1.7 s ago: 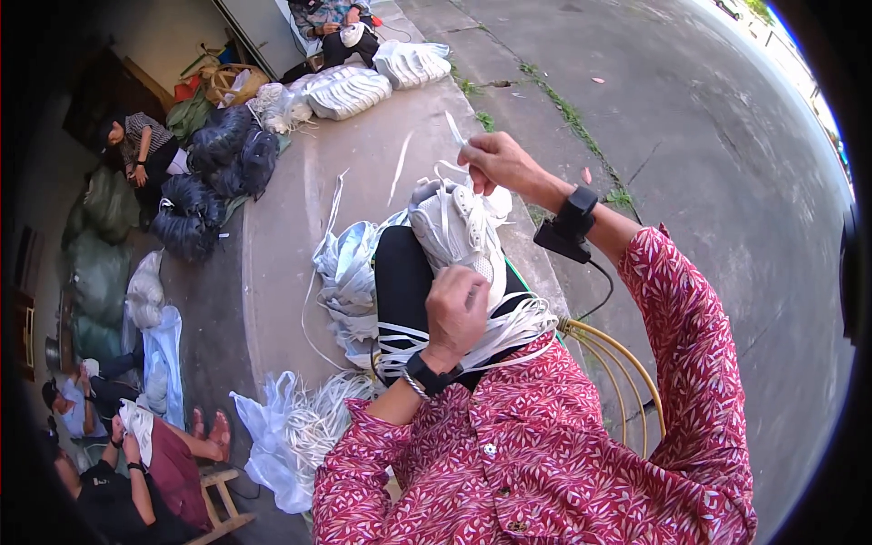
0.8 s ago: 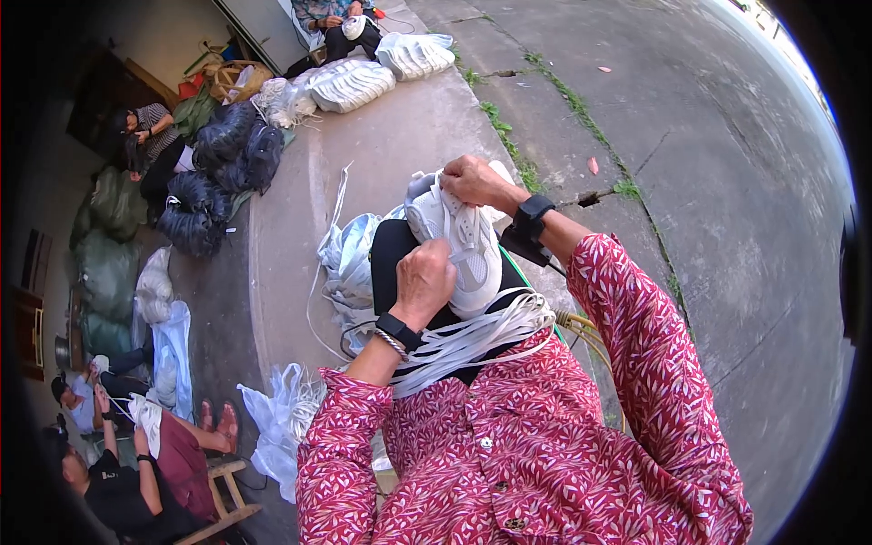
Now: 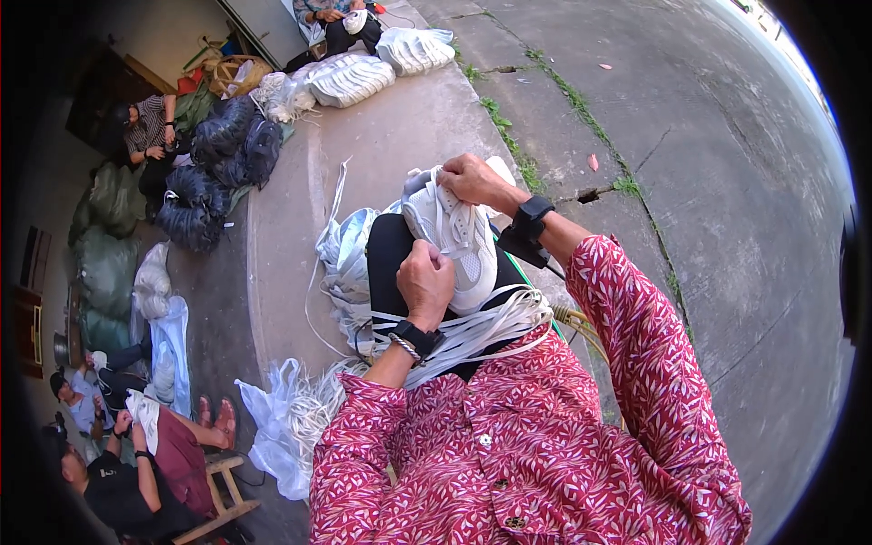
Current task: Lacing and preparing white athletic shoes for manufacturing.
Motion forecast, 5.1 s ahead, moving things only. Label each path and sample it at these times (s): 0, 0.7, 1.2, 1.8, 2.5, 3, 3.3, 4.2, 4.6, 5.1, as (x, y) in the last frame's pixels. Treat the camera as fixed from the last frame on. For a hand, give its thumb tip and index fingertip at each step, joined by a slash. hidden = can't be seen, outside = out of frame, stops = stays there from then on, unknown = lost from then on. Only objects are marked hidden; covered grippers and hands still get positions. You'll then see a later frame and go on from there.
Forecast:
white flat shoelace: (454, 240) (422, 186) (396, 198) (381, 211) (452, 235) (461, 237) (469, 241) (459, 242) stops
left hand: (440, 255)/(436, 258) (496, 292)/(496, 272) (491, 287)/(485, 267) (350, 178)/(379, 194) (267, 254)/(274, 250) (245, 364)/(246, 370) (257, 412)/(258, 411) (428, 252)/(431, 257) stops
right hand: (439, 174)/(445, 183) (394, 73)/(376, 98) (329, 96)/(323, 129) (336, 114)/(373, 123) (552, 62)/(542, 63) (741, 160)/(738, 159) (765, 225)/(764, 223) (524, 213)/(517, 225) (484, 226)/(483, 241) (479, 229)/(489, 233)

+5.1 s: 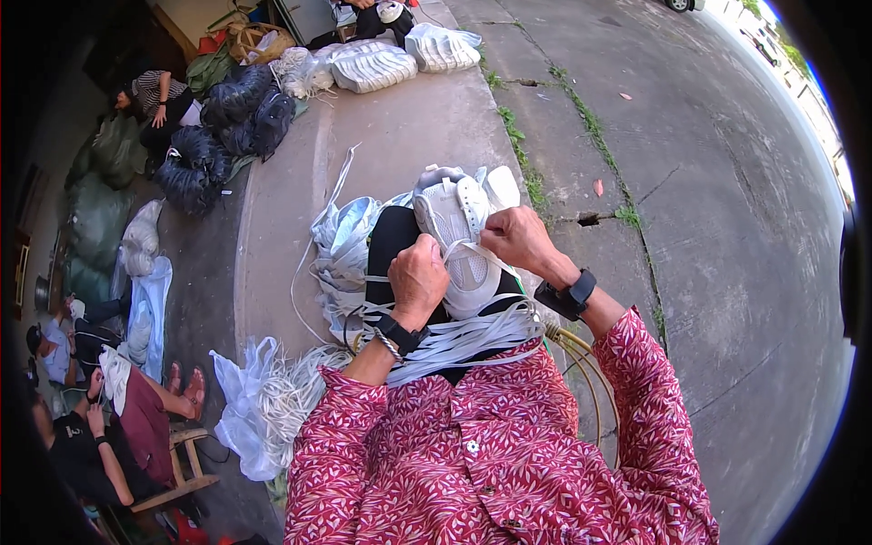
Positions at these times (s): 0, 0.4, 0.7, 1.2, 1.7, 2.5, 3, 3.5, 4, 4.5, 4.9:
white flat shoelace: (466, 247) (466, 247) (442, 267) (467, 241) (458, 256) (483, 249) (418, 248) (453, 229) (457, 240) (440, 243) (458, 236)
left hand: (438, 246)/(433, 249) (430, 250)/(436, 232) (427, 253)/(432, 236) (444, 250)/(443, 234) (551, 324)/(543, 323) (480, 228)/(479, 228) (330, 255)/(328, 257) (348, 238)/(351, 236) (246, 307)/(251, 305) (417, 288)/(414, 271) (415, 279)/(413, 274)
right hand: (486, 235)/(495, 240) (475, 216)/(482, 211) (443, 240)/(437, 230) (494, 196)/(491, 188) (474, 225)/(469, 218) (491, 234)/(483, 227) (461, 226)/(463, 225) (581, 98)/(573, 111) (491, 200)/(485, 214) (473, 231)/(480, 228) (519, 196)/(534, 196)

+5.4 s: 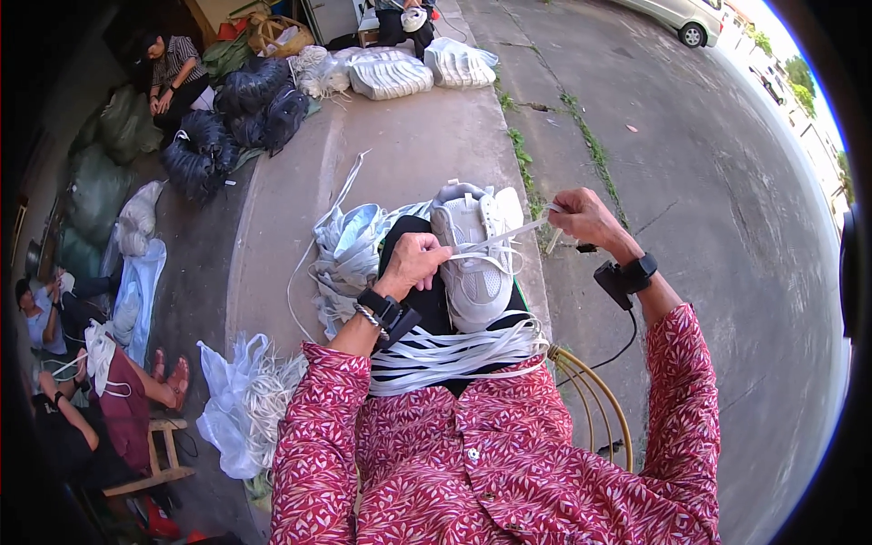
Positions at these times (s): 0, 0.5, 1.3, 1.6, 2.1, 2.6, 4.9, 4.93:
white flat shoelace: (482, 248) (483, 249) (471, 251) (470, 251) (477, 250) (482, 247) (500, 249) (499, 249)
left hand: (451, 247)/(440, 262) (447, 249)/(443, 251) (440, 254)/(437, 254) (442, 254)/(436, 253) (454, 249)/(451, 243) (455, 249)/(451, 238) (434, 235)/(439, 239) (432, 236)/(438, 239)
right hand: (555, 212)/(569, 216) (563, 217)/(565, 229) (508, 242)/(500, 237) (506, 236)/(503, 229) (520, 262)/(513, 254) (515, 244)/(511, 236) (745, 283)/(746, 284) (744, 287)/(745, 288)

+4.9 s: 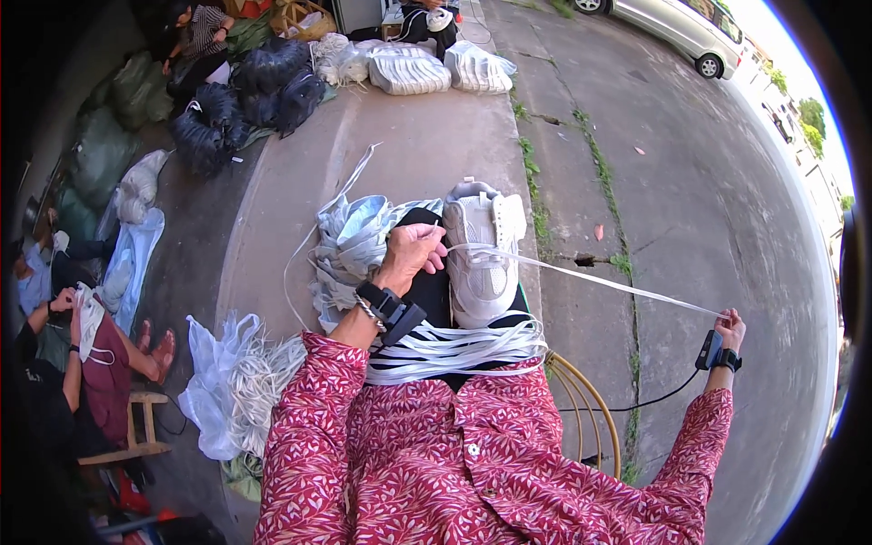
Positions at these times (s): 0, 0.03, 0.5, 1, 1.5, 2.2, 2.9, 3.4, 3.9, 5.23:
white flat shoelace: (501, 253) (500, 253) (488, 254) (487, 254) (480, 255) (468, 258) (459, 262) (486, 253) (466, 263) (454, 233)
left hand: (441, 232)/(445, 236) (439, 233)/(444, 236) (451, 256)/(450, 264) (445, 244)/(441, 247) (449, 245)/(442, 247) (439, 246)/(453, 233) (440, 248)/(445, 240) (471, 250)/(470, 236) (574, 339)/(565, 333) (407, 230)/(406, 233)
right hand: (734, 308)/(735, 309) (733, 312)/(734, 312) (701, 339)/(699, 340) (622, 262)/(618, 263) (501, 245)/(503, 259) (499, 242)/(502, 242) (462, 248)/(456, 240) (514, 231)/(512, 225) (493, 239)/(486, 226) (438, 273)/(429, 255)

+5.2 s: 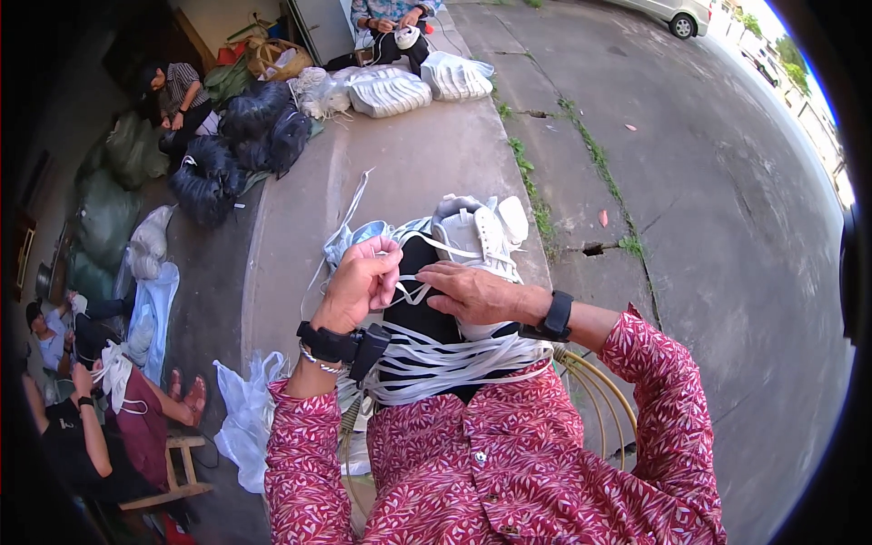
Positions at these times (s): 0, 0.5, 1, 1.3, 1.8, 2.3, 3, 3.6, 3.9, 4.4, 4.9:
white flat shoelace: (443, 252) (472, 255) (471, 264) (460, 266) (477, 251) (488, 259) (466, 257) (458, 258) (461, 262) (447, 258) (470, 256)
left hand: (397, 257)/(396, 260) (354, 250)/(360, 251) (278, 317)/(281, 324) (456, 299)/(450, 278) (443, 259)/(442, 257) (477, 265)/(472, 258) (447, 251)/(450, 251) (440, 263)/(439, 258) (438, 260)/(434, 256) (410, 263)/(406, 263) (498, 309)/(493, 279)
right hand: (433, 293)/(423, 276) (652, 129)/(646, 132) (492, 236)/(494, 246) (486, 256)/(484, 253) (582, 194)/(585, 196) (533, 249)/(518, 232) (488, 259)/(484, 253) (480, 261)/(478, 255) (477, 259)/(479, 258) (477, 252)/(478, 248) (457, 213)/(465, 206)

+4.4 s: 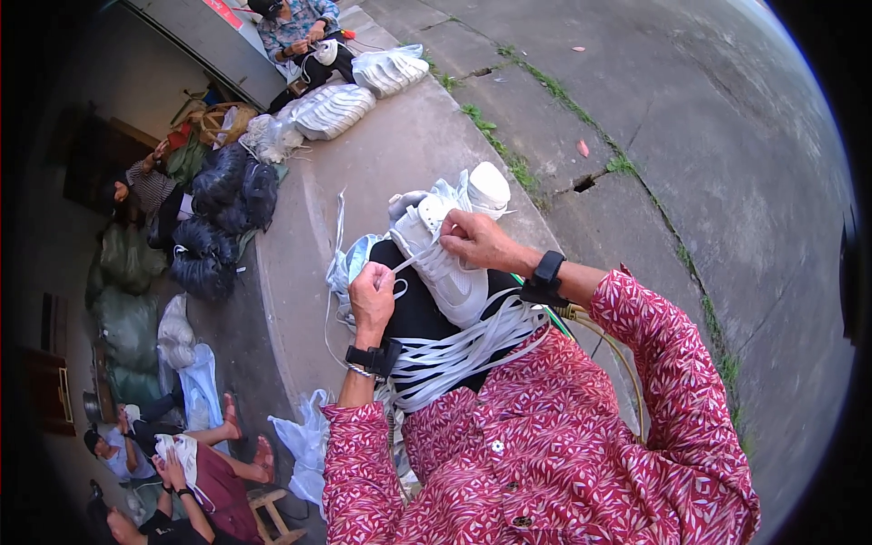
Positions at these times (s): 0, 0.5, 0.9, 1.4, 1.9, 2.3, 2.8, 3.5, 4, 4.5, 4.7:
white flat shoelace: (420, 256) (439, 246) (424, 259) (437, 251) (441, 247) (471, 233) (459, 239) (451, 247) (459, 248) (451, 255) (452, 260)
left hand: (389, 272)/(385, 274) (483, 289)/(468, 261) (489, 295)/(476, 264) (385, 291)/(378, 266) (271, 379)/(273, 372) (328, 308)/(333, 302) (417, 265)/(426, 273) (415, 257)/(410, 259) (473, 262)/(478, 258) (472, 273)/(478, 278) (466, 271)/(471, 276)
right hand: (443, 240)/(445, 235) (412, 210)/(419, 199) (400, 234)/(404, 226) (430, 188)/(426, 171) (675, 70)/(658, 64) (724, 127)/(715, 110) (710, 169)/(706, 158) (545, 198)/(531, 192) (473, 200)/(452, 202) (466, 229)/(455, 228) (467, 265)/(463, 261)

